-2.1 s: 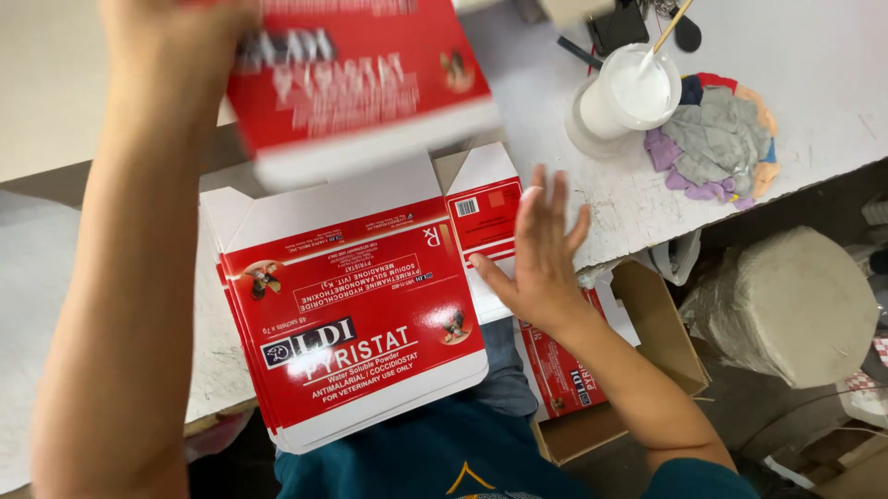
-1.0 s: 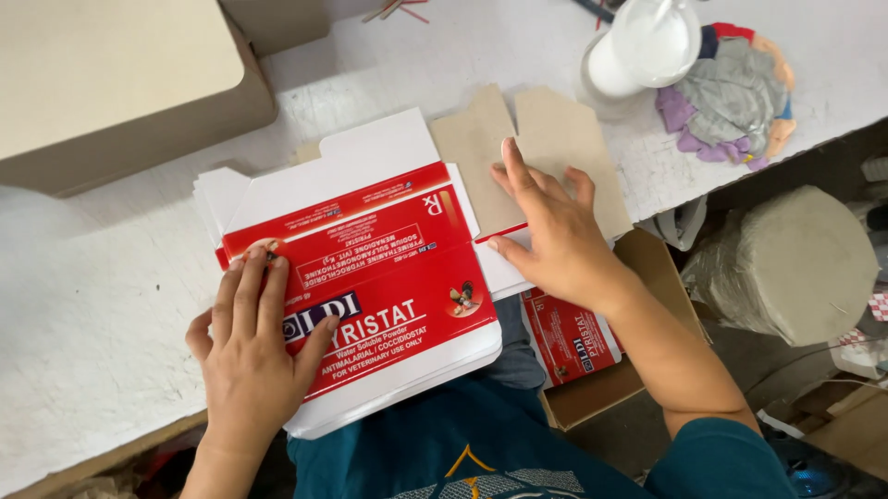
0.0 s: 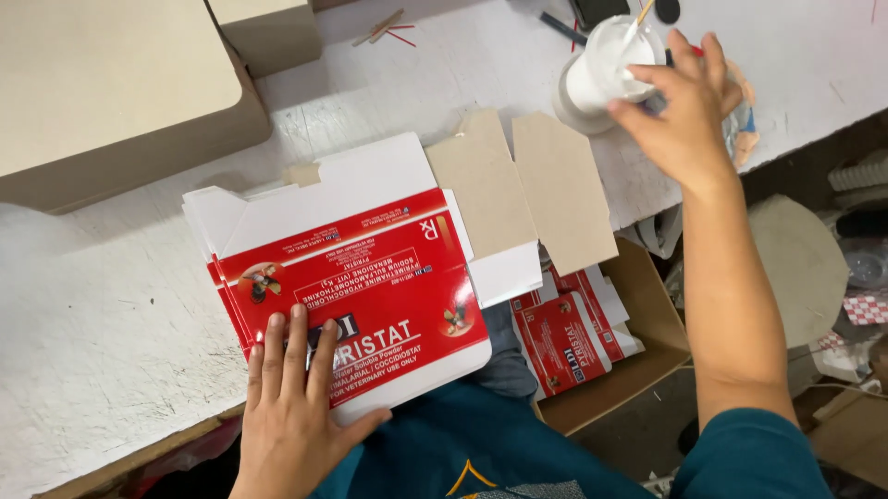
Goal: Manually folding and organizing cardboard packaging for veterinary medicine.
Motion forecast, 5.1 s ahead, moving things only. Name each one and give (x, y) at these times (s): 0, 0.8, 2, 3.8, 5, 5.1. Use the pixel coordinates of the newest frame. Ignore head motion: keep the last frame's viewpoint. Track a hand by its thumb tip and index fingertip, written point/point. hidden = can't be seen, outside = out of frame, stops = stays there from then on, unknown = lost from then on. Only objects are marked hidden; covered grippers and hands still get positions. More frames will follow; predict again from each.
red Pyristat carton blank: (377, 274) (370, 282) (356, 285) (364, 282) hidden hidden
red Pyristat carton blank: (111, 76) (111, 76) (111, 76) outside (363, 271) (364, 274)
left hand: (387, 414)/(331, 320) (383, 434)/(334, 338) (343, 363)/(287, 298) outside (328, 330)/(268, 274) (329, 330)/(268, 275)
right hand: (615, 110)/(637, 73) (479, 208)/(453, 199) (513, 238)/(509, 159) (488, 229)/(518, 150) (491, 212)/(454, 181) (486, 204)/(447, 182)

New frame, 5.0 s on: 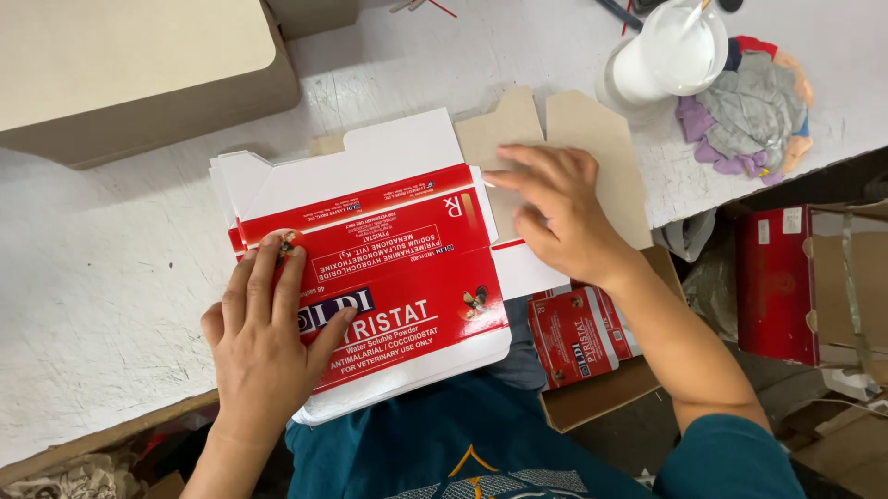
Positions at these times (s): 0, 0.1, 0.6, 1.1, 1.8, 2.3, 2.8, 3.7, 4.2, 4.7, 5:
red Pyristat carton blank: (132, 53) (132, 53) (132, 53) (132, 53) (132, 53) (132, 53) outside outside (393, 262) (399, 258) (392, 256)
left hand: (349, 317)/(294, 256) (350, 316)/(293, 257) (349, 317)/(294, 256) (351, 320)/(292, 256) (353, 328)/(290, 256) (312, 276)/(252, 218) (112, 44)/outside outside (323, 296)/(283, 238) (355, 317)/(302, 255) (356, 319)/(303, 256)
right hand: (524, 212)/(490, 178) (519, 203)/(482, 178) (524, 231)/(492, 217) (621, 208)/(598, 163) (506, 230)/(519, 167) (497, 232)/(521, 159) (493, 230)/(520, 160) (504, 233)/(558, 158) (523, 235)/(538, 148) (510, 248)/(532, 151) (512, 240)/(522, 144)

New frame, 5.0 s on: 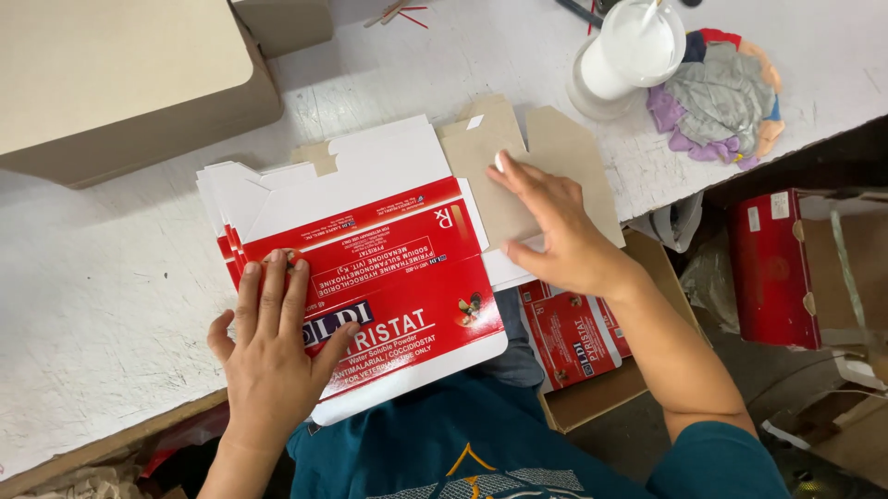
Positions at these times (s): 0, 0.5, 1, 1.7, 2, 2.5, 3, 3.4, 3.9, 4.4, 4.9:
red Pyristat carton blank: (122, 62) (122, 62) (122, 62) (122, 62) (122, 62) (122, 62) (122, 62) outside outside (385, 271) (379, 267)
left hand: (353, 330)/(298, 271) (350, 332)/(296, 272) (349, 328)/(294, 268) (341, 338)/(285, 277) (347, 332)/(290, 272) (346, 334)/(294, 276) (272, 269)/(224, 227) (34, 50)/outside outside (275, 286)/(232, 219) (328, 311)/(280, 256)
right hand: (504, 243)/(507, 148) (498, 206)/(464, 192) (515, 252)/(480, 242) (594, 205)/(637, 127) (507, 225)/(516, 154) (491, 228)/(511, 162) (488, 226)/(505, 154) (487, 224)/(506, 151) (492, 226)/(510, 150) (516, 228)/(570, 151) (513, 234)/(517, 152)

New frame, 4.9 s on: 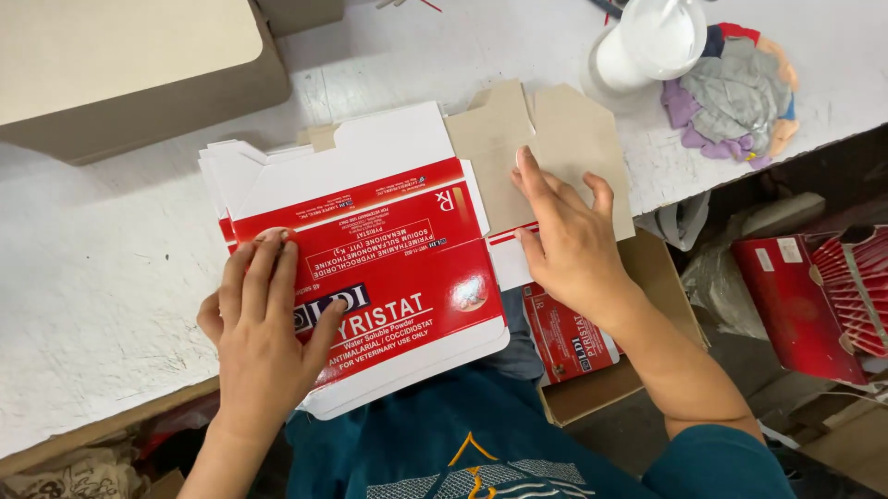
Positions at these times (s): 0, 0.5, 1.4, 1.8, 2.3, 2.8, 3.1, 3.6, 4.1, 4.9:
red Pyristat carton blank: (125, 49) (125, 49) (125, 49) (125, 49) (125, 49) (125, 49) (125, 49) outside outside (382, 252)
left hand: (333, 304)/(286, 247) (337, 311)/(287, 252) (337, 311)/(288, 253) (338, 310)/(286, 251) (333, 309)/(283, 249) (334, 308)/(279, 249) (331, 305)/(279, 242) (66, 47)/outside outside (307, 276)/(260, 227)
right hand: (521, 231)/(528, 149) (508, 210)/(474, 165) (511, 235)/(484, 217) (512, 252)/(486, 234) (611, 209)/(594, 142) (497, 225)/(509, 162) (493, 227)/(509, 159) (489, 225)/(509, 155) (493, 219)/(516, 144) (507, 221)/(530, 116)

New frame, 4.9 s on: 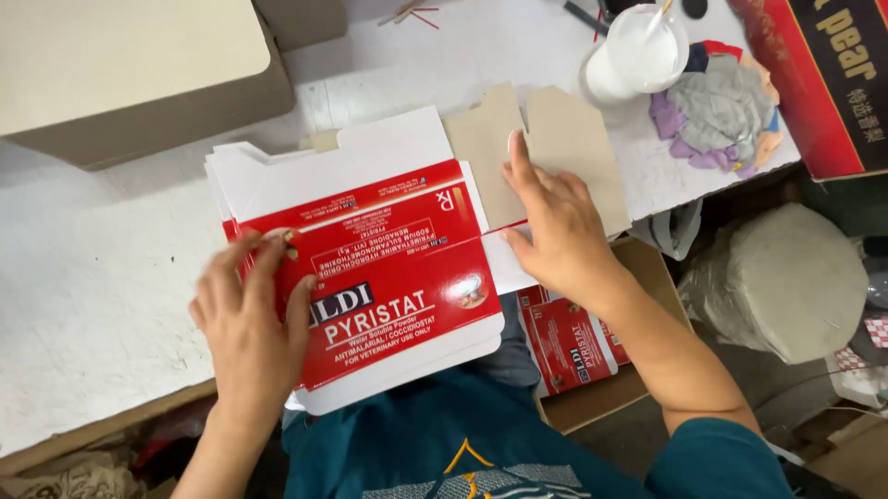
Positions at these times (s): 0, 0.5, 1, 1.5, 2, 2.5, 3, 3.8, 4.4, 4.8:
red Pyristat carton blank: (382, 261) (383, 253) (394, 247) (391, 242) (375, 250) (368, 253) (371, 256) (368, 239) (368, 241) (375, 247)
left hand: (309, 286)/(264, 237) (335, 303)/(279, 244) (404, 383)/(360, 278) (392, 381)/(356, 286) (387, 380)/(349, 298) (391, 386)/(350, 302) (392, 386)/(351, 303) (337, 314)/(280, 251) stops
right hand: (503, 232)/(522, 131) (505, 231)/(522, 136) (609, 107)/(650, 54) (622, 106)/(651, 65) (612, 155)/(592, 127) (490, 181)/(465, 172) (493, 176)/(464, 168) (645, 168)/(633, 96) (488, 215)/(503, 148) (487, 216)/(503, 149)

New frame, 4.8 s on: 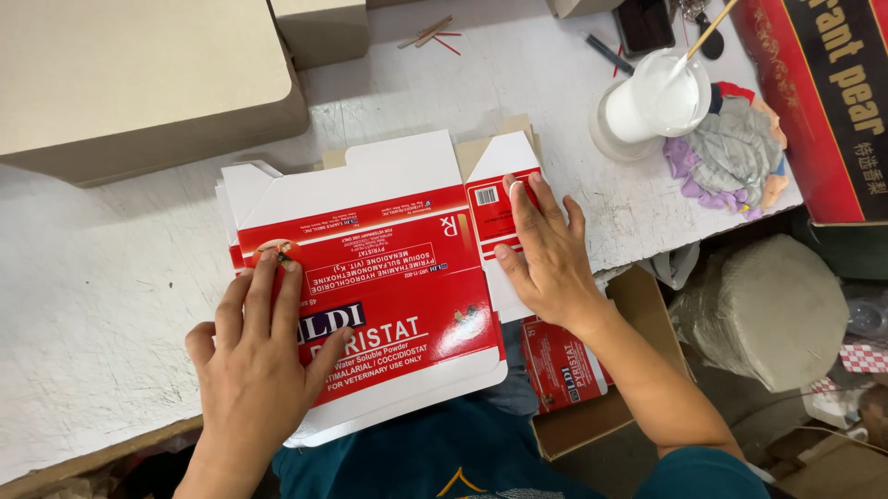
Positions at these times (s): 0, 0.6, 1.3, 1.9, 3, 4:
red Pyristat carton blank: (386, 277) (385, 296) (383, 298) (383, 298) hidden hidden
red Pyristat carton blank: (139, 67) (139, 67) outside (366, 56) (393, 283) (390, 282)
left hand: (345, 336)/(288, 273) (257, 244)/(207, 200) outside (240, 32)/outside (346, 332)/(293, 267) (344, 334)/(289, 270)
right hand: (498, 247)/(518, 183) (489, 252)/(515, 179) (492, 251)/(517, 177) (505, 257)/(584, 183) (527, 254)/(515, 193) (526, 268)/(493, 254)

